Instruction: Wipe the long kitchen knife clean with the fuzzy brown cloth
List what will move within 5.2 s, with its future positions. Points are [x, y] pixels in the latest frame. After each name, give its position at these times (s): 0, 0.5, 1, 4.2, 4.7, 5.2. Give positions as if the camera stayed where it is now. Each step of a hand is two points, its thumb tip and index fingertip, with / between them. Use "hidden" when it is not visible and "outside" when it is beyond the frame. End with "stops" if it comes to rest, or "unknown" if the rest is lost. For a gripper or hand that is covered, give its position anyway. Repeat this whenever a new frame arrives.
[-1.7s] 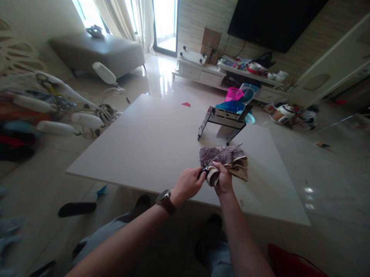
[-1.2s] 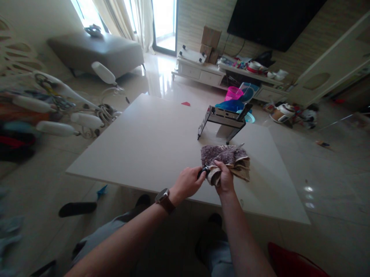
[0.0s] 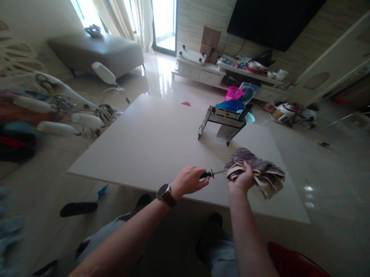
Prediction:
knife honing steel with black handle: [222, 172] [220, 165] [221, 168] [220, 156] [218, 156] [218, 161]
fuzzy brown cloth: [255, 169] [237, 160] [260, 164] [227, 156] [226, 158] [237, 159]
left hand: [208, 178]/[203, 180] [207, 173]/[202, 178] [203, 174]/[197, 177] [204, 167]/[198, 173] [205, 170]/[200, 175] [205, 176]/[199, 184]
right hand: [244, 162]/[247, 165] [225, 159]/[228, 159] [253, 161]/[254, 162] [215, 159]/[218, 156] [212, 160]/[215, 159] unknown

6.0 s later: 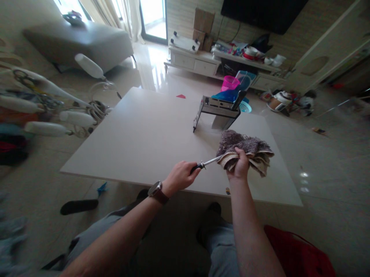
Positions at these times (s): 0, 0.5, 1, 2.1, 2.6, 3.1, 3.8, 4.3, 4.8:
knife honing steel with black handle: [216, 159] [217, 154] [212, 150] [218, 159] [215, 160] [212, 155] [208, 146] [213, 150] [214, 159]
fuzzy brown cloth: [245, 149] [230, 148] [218, 149] [248, 150] [250, 154] [235, 148] [215, 148] [222, 149] [246, 151]
left hand: [201, 169]/[195, 175] [202, 164]/[196, 172] [199, 162]/[194, 170] [201, 167]/[195, 170] [197, 168]/[192, 171] [196, 164]/[192, 168] [196, 160]/[191, 166] [200, 163]/[194, 170] [198, 168]/[192, 172]
right hand: [235, 148]/[237, 150] [219, 150]/[221, 151] [207, 154]/[209, 154] [243, 149]/[242, 149] [244, 151]/[243, 152] [228, 147]/[228, 148] [204, 152]/[208, 151] [211, 151]/[218, 151] [237, 148]/[239, 150]

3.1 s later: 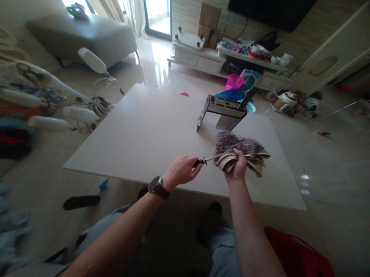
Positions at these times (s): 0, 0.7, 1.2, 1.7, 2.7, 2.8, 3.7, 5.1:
knife honing steel with black handle: [217, 156] [214, 147] [219, 152] [220, 161] [218, 149] [219, 149] [220, 159] [218, 147]
fuzzy brown cloth: [242, 150] [221, 150] [228, 150] [253, 153] [230, 149] [226, 149] [247, 153] hidden
right hand: [234, 149]/[234, 150] [209, 153]/[214, 152] [217, 152]/[224, 152] [243, 151]/[245, 152] unknown

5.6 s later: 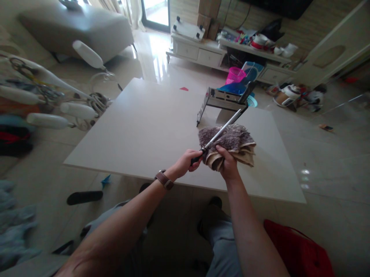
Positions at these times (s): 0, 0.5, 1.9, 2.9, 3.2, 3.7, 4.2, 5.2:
knife honing steel with black handle: [216, 137] [219, 142] [218, 147] [216, 142] [218, 139] [218, 147] [215, 143] [217, 150]
fuzzy brown cloth: [227, 144] [229, 143] [236, 144] [222, 142] [238, 142] [238, 142] [221, 145] [230, 145]
left hand: [204, 152]/[199, 161] [206, 155]/[197, 163] [204, 157]/[199, 161] [202, 155]/[196, 162] [202, 155]/[194, 163] [202, 157]/[195, 163] stops
right hand: [216, 145]/[219, 143] [216, 145]/[221, 143] [222, 142]/[227, 142] [209, 146]/[213, 145] [226, 142]/[228, 142] [226, 142]/[231, 142] [208, 147]/[213, 147] [220, 144]/[225, 145]

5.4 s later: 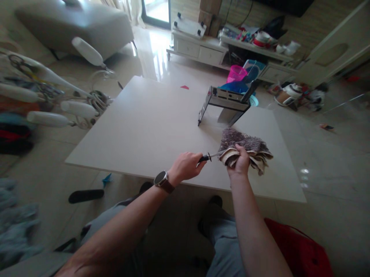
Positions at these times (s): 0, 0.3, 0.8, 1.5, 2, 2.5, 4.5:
fuzzy brown cloth: [245, 148] [232, 144] [244, 145] [236, 144] [231, 143] [249, 147] hidden
right hand: [235, 144]/[237, 147] [222, 143]/[225, 145] [231, 143]/[235, 144] unknown

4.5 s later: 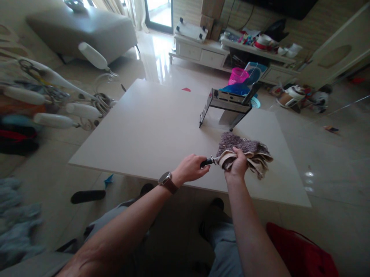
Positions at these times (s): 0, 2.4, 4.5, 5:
knife honing steel with black handle: [223, 157] [217, 154] [219, 142] [217, 144]
fuzzy brown cloth: hidden [240, 147] [225, 143] hidden
left hand: [208, 166]/[204, 170] [203, 161]/[197, 165] [203, 155]/[199, 166] [204, 153]/[200, 164]

